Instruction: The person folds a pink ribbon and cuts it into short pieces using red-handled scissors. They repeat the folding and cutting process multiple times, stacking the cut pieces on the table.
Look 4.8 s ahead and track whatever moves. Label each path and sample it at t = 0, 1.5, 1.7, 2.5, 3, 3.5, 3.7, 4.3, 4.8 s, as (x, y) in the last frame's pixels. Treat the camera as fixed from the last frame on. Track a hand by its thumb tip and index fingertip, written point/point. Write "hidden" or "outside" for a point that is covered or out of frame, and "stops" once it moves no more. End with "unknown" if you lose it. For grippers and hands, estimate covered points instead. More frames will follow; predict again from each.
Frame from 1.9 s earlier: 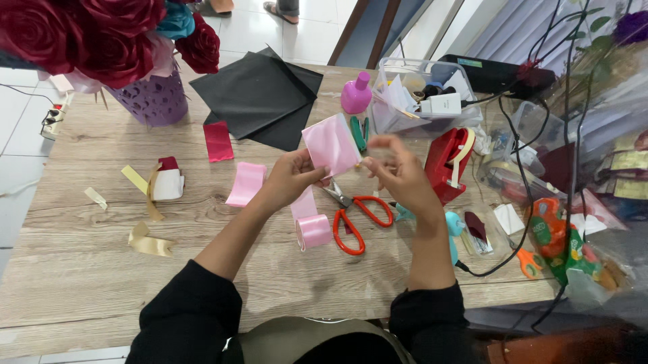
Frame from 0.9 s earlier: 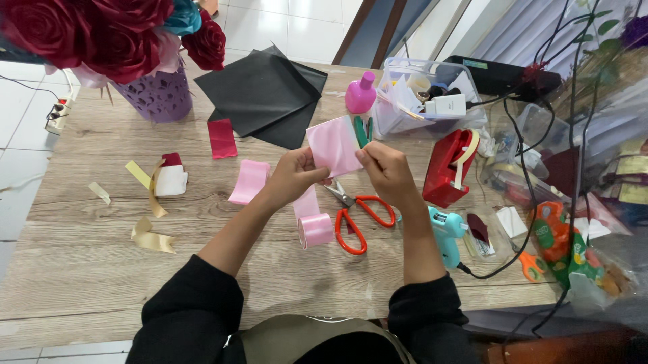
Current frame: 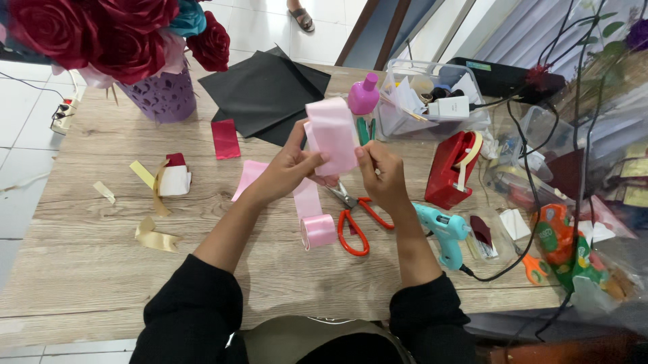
folded pink satin ribbon: (331, 136) (309, 162) (321, 175) (337, 191) (335, 195) (340, 201) (341, 204) (330, 167) (330, 165)
small white card: (355, 135) (327, 150) (336, 175) hidden hidden hidden hidden (348, 167) (347, 162)
left hand: (330, 157)/(323, 117) (322, 143)/(323, 140) (332, 153)/(330, 153) (349, 180)/(351, 178) (343, 180)/(345, 174) (351, 184)/(348, 181) (349, 184)/(352, 178) (348, 183)/(339, 166) (346, 185)/(332, 165)
right hand: (359, 147)/(361, 166) (327, 169)/(333, 167) (341, 158)/(338, 157) (354, 175)/(354, 175) (352, 184)/(351, 180) (352, 186)/(351, 182) (350, 187)/(352, 186) (354, 185)/(353, 178) (355, 180)/(353, 187)

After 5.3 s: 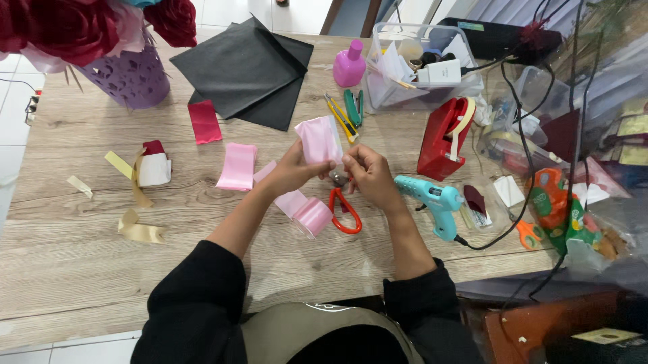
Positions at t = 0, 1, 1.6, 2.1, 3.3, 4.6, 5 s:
folded pink satin ribbon: (317, 141) (316, 139) (313, 138) (330, 160) (328, 169) stops
small white card: (335, 138) (336, 135) (333, 135) (350, 161) (345, 172) (347, 169) (346, 166)
left hand: (333, 164)/(326, 151) (336, 163)/(323, 149) (342, 158)/(333, 147) (344, 183)/(341, 169) (337, 153)/(337, 147) (338, 154)/(335, 148) (325, 141)/(333, 152)
right hand: (345, 155)/(344, 164) (347, 156)/(347, 170) (345, 156)/(345, 171) (353, 148)/(352, 150) (348, 152)/(350, 158) (350, 152)/(350, 153) (350, 149)/(350, 150)

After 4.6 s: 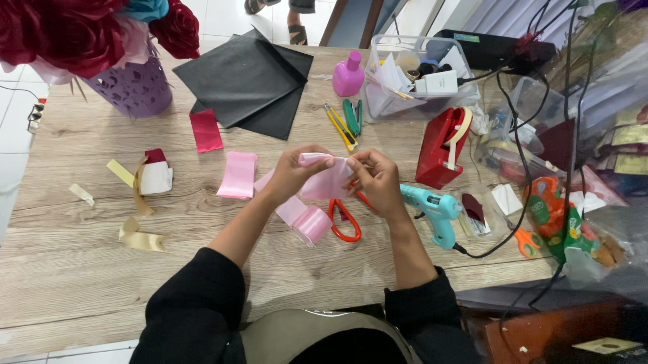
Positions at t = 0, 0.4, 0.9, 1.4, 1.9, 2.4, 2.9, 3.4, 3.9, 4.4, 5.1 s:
folded pink satin ribbon: (326, 177) (326, 174) (322, 148) (316, 143) (317, 146) (316, 148) (315, 152) (318, 159) (322, 174) (322, 174) (291, 151)
small white card: (346, 177) (345, 174) (343, 150) (338, 141) (339, 141) (338, 144) (339, 148) (339, 156) (340, 176) (340, 176) (353, 164)
left hand: (337, 162)/(335, 157) (325, 150)/(333, 161) (332, 169)/(332, 159) (323, 172)/(324, 155) (323, 173)/(322, 152) (319, 174)/(318, 156) (313, 176)/(312, 161) (323, 149)/(323, 148) (335, 163)/(328, 159) (334, 157)/(333, 150) (291, 131)/(291, 128)
right hand: (349, 160)/(349, 162) (349, 158)/(349, 159) (351, 152)/(348, 155) (342, 163)/(342, 168) (346, 164)/(346, 167) (344, 166)/(343, 170) (345, 169)/(344, 173) (330, 178)/(334, 169) (347, 158)/(346, 157) (347, 159)/(347, 158) (374, 149)/(371, 151)

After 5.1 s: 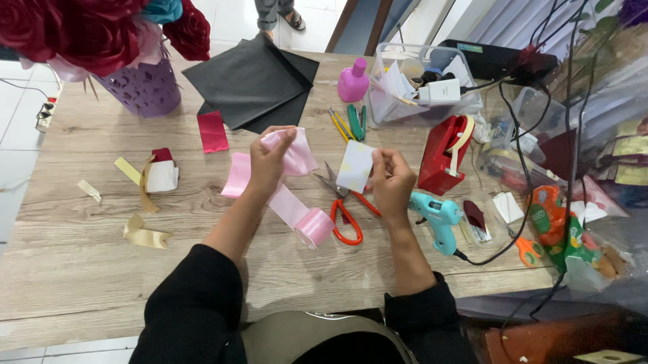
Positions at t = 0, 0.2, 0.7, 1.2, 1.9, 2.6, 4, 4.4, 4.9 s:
folded pink satin ribbon: (295, 152) (305, 151) (318, 162) (317, 162) (316, 160) (318, 157) (311, 160) (306, 158) (314, 184)
small white card: (355, 166) (350, 157) (348, 152) stops
left hand: (296, 132)/(296, 130) (311, 134)/(310, 131) (329, 143)/(326, 137) (335, 147)/(327, 135) (330, 142)/(328, 133) (306, 132)/(322, 131) (297, 127)/(312, 133) (259, 134)/(308, 127) (316, 134)/(342, 151)
right hand: (377, 152)/(374, 154) (352, 153)/(364, 145) (335, 167)/(337, 169) (330, 176)/(334, 172) (329, 170)/(333, 163) (331, 167)/(326, 161) (306, 186)/(326, 164) (307, 184)/(324, 168) (330, 174)/(326, 154)

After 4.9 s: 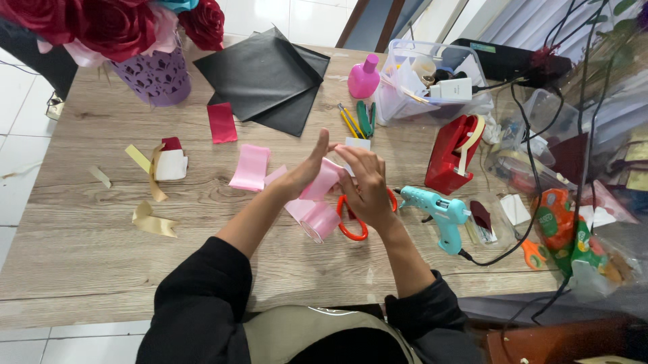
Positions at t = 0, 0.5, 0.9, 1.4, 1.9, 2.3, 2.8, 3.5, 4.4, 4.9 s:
folded pink satin ribbon: (322, 180) (353, 154) (349, 155) (348, 152) (351, 164) (334, 154) (314, 124) (312, 121) (334, 137) (334, 135)
red-handled scissors: (355, 207) (355, 207) (355, 207) (355, 207) (355, 207) (355, 207) (353, 200) (359, 186) (365, 179) (364, 180)
left hand: (326, 130)/(350, 148) (346, 155)/(349, 134) (328, 151)/(339, 137) (330, 152)/(336, 127) (334, 167)/(342, 153) (316, 162)/(323, 144) (300, 143)/(297, 124) (299, 142)/(295, 124) (319, 154)/(316, 134) (321, 151)/(317, 130)
right hand: (339, 170)/(335, 150) (369, 149)/(374, 140) (366, 151)/(369, 142) (364, 153)/(370, 142) (377, 146)/(372, 167) (366, 155)/(360, 171) (339, 206)/(351, 183) (370, 163)/(340, 168) (381, 153)/(342, 158) (382, 154)/(343, 164)

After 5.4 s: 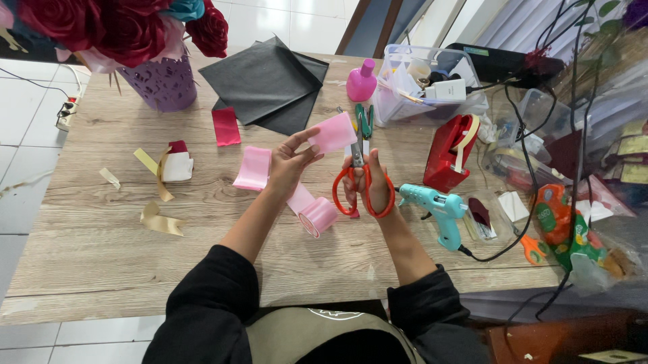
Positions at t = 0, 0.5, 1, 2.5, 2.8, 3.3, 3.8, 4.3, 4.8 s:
folded pink satin ribbon: (332, 133) (330, 132) (338, 136) (340, 135) (342, 136) (341, 135) (349, 142) (345, 141) (349, 147)
red-handled scissors: (360, 169) (360, 168) (365, 167) (369, 168) (370, 167) (366, 166) (370, 167) (369, 166) (374, 164)
left hand: (320, 148)/(315, 128) (318, 147)/(313, 127) (324, 150)/(321, 131) (327, 148)/(324, 129) (328, 151)/(327, 132) (328, 150)/(325, 131) (333, 157)/(331, 138) (331, 154)/(329, 135) (334, 158)/(334, 140)
right hand: (378, 148)/(344, 165) (376, 145)/(342, 166) (388, 148)/(352, 160) (397, 151)/(348, 165) (399, 152)/(349, 164) (389, 150)/(348, 165) (401, 150)/(364, 155) (397, 150)/(363, 152) (403, 150)/(365, 155)

